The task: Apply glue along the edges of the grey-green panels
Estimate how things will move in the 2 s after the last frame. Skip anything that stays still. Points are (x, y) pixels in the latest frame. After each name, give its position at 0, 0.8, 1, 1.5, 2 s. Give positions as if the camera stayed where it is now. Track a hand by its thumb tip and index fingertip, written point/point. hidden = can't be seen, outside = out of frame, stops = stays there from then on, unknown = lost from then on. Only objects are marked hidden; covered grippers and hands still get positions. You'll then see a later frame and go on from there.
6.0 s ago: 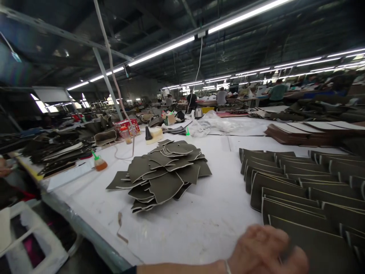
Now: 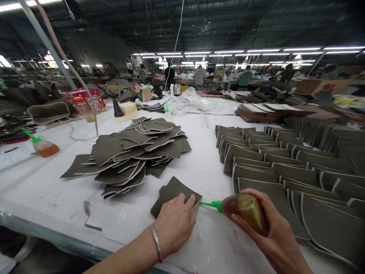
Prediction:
amber glue bottle with green nozzle: (242, 210) (240, 230) (241, 233) (243, 228) (246, 214)
right hand: (235, 210)/(242, 194) (236, 226)/(239, 207) (236, 231)/(239, 210) (238, 229)/(243, 210) (240, 218)/(247, 202)

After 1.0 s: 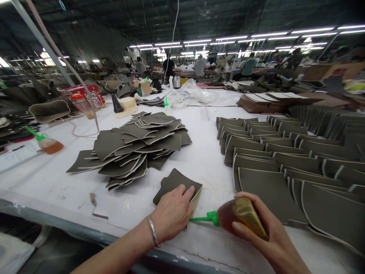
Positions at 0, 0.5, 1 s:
amber glue bottle with green nozzle: (240, 218) (242, 213) (245, 200)
right hand: (234, 216)/(238, 197) (237, 214)/(242, 197) (239, 204)/(246, 190)

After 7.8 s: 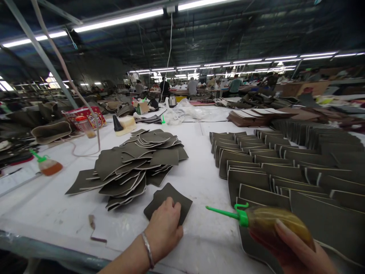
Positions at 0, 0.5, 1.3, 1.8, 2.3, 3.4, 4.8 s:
amber glue bottle with green nozzle: (275, 228) (270, 226) (223, 213) (223, 212) (224, 212) (222, 223) (226, 212)
left hand: (177, 228)/(180, 216) (178, 229)/(180, 215) (178, 212)/(190, 201) (180, 215)/(191, 202) stops
right hand: (274, 222)/(269, 213) (265, 223)/(265, 211) (213, 219)/(221, 194) (213, 217)/(220, 196) (216, 212)/(223, 196) (214, 226)/(222, 211) (218, 215)/(226, 198)

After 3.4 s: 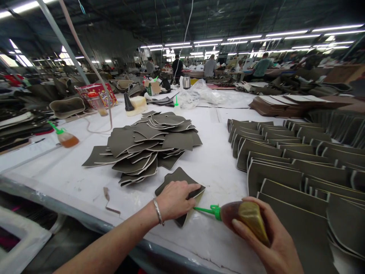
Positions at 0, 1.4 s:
amber glue bottle with green nozzle: (243, 218) (249, 207)
right hand: (235, 220)/(242, 205) (239, 209)/(250, 193)

